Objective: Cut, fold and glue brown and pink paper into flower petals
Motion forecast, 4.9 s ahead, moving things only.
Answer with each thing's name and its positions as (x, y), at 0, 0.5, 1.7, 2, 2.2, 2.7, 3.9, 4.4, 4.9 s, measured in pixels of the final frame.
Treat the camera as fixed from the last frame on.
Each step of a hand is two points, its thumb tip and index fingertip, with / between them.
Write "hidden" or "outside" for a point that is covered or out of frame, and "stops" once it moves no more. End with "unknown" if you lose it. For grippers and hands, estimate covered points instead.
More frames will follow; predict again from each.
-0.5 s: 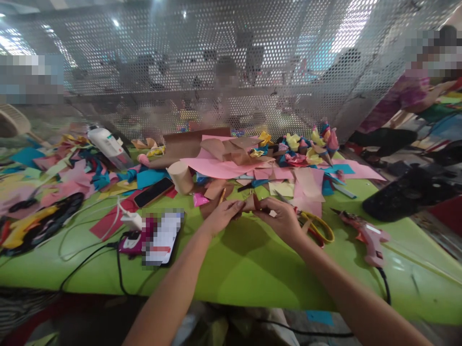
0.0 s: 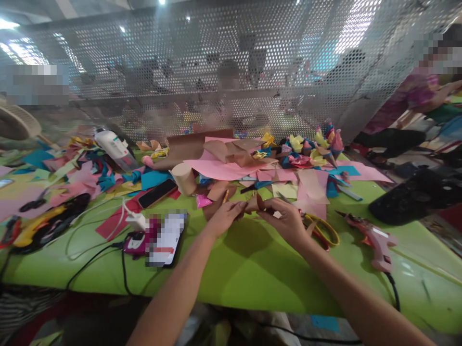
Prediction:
small brown paper cone: (253, 204) (254, 204) (251, 218) (248, 212) (247, 211) (246, 210) (260, 207) stops
right hand: (259, 211)/(258, 212) (260, 210)/(258, 210) (255, 231)/(243, 223) (253, 225)/(247, 220) (255, 220)/(248, 217) (252, 222)/(253, 199) (266, 203)/(265, 197) (254, 216)/(246, 213) (255, 214)/(249, 212)

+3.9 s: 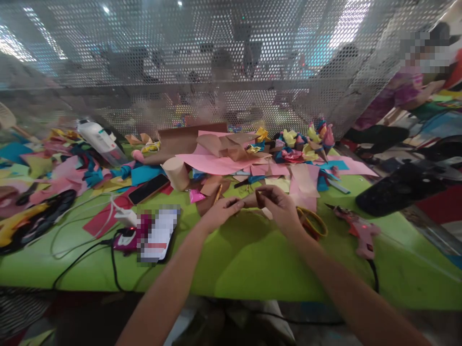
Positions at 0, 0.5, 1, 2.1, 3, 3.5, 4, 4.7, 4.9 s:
small brown paper cone: (252, 201) (250, 201) (250, 201) (257, 195) (254, 191) (252, 193) stops
left hand: (248, 203)/(243, 211) (247, 201)/(242, 210) (243, 197)/(237, 212) (234, 190)/(235, 204) (234, 195)/(234, 199) (236, 197)/(237, 200) (239, 196)/(238, 196) (230, 191)/(230, 195) (236, 192)/(236, 202)
right hand: (258, 197)/(257, 191) (246, 210)/(238, 207) (247, 208)/(241, 206) (253, 201)/(251, 200) (256, 194)/(252, 197) (259, 193)/(256, 197) (259, 193)/(258, 198) (256, 195)/(255, 202) (255, 196)/(254, 204)

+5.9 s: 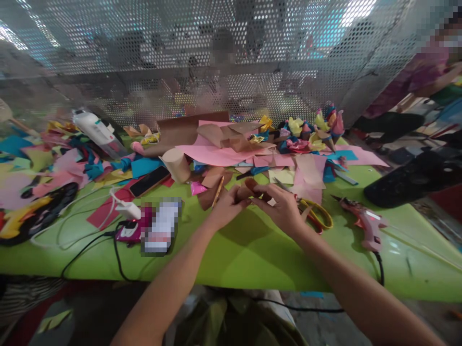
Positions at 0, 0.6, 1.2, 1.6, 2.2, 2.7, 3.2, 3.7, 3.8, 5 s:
small brown paper cone: (245, 190) (248, 191) (210, 193) (202, 193) (205, 194) (206, 191) (207, 192) (206, 189) (202, 189) (180, 212)
left hand: (250, 200)/(248, 193) (248, 199)/(246, 193) (212, 196)/(203, 185) (200, 198)/(199, 191) (202, 196)/(200, 188) (207, 189)/(205, 177) (204, 189)/(200, 173) (204, 197)/(200, 182) (201, 195)/(194, 179) outside
right hand: (253, 198)/(251, 194) (266, 192)/(266, 176) (267, 188)/(265, 178) (266, 188)/(264, 179) (271, 184)/(269, 175) (273, 181)/(270, 171) (271, 178)/(269, 168) (284, 172)/(282, 164) (284, 172)/(283, 163) (278, 180)/(279, 170)

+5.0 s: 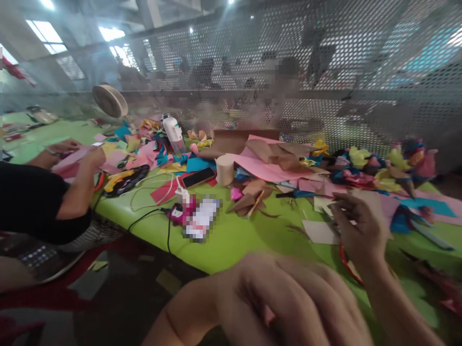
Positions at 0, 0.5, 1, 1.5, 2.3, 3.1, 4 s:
pink paper sheet: (263, 170) (263, 170) (263, 170) (263, 170) (276, 164) hidden outside
crumpled brown paper sheet: (278, 156) (278, 156) (273, 151) (257, 148) (234, 145) stops
left hand: outside (276, 185)/(274, 182) (262, 182)/(264, 182) (258, 185)/(257, 186) (258, 163)/(259, 169) (269, 176)/(275, 165) (257, 214)/(263, 209)
right hand: (330, 207)/(332, 196) (330, 202)/(328, 193) (285, 164)/(282, 148) unknown

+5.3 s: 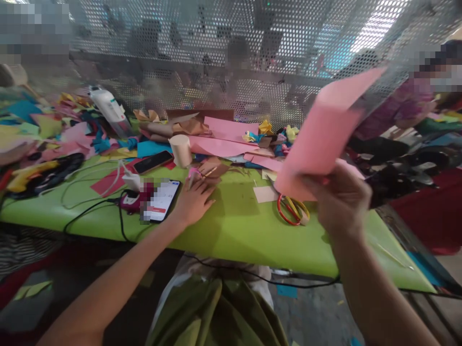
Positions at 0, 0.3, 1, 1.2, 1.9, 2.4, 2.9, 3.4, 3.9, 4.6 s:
pink paper sheet: (321, 135) (219, 225) (238, 233) (237, 224) (241, 223) (244, 226) (239, 225) (237, 226) (237, 228) (243, 227)
right hand: (299, 177)/(302, 174) (245, 226)/(233, 233) (267, 237)/(261, 228) (270, 237)/(265, 232) (270, 236)/(262, 229) (273, 241)/(266, 233) (272, 238)/(264, 230) (274, 237)/(264, 227) (275, 239)/(265, 229) (271, 243)/(260, 219)

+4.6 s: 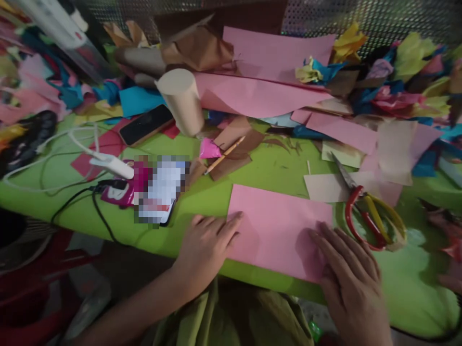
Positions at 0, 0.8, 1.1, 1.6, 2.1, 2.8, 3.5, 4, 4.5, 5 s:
pink paper sheet: (278, 233) (280, 232) (278, 232) (277, 231) (276, 227) (280, 228) (277, 230) (243, 224) (232, 234) (228, 246)
left hand: (234, 230)/(243, 216) (236, 232)/(243, 216) (235, 232)/(242, 217) (234, 231)/(241, 217) (247, 259)/(270, 244) (247, 276)/(268, 235) (230, 271)/(257, 256) (237, 274)/(250, 247) (220, 260)/(243, 251) (205, 272)/(237, 269)
right hand: (323, 268)/(312, 235) (326, 267)/(318, 236) (326, 268)/(318, 235) (326, 265)/(316, 233) (324, 263)/(314, 229) (232, 296)/(235, 259) (308, 296)/(328, 280) (289, 291)/(293, 259) (275, 207)/(275, 176) (264, 196)/(261, 166)

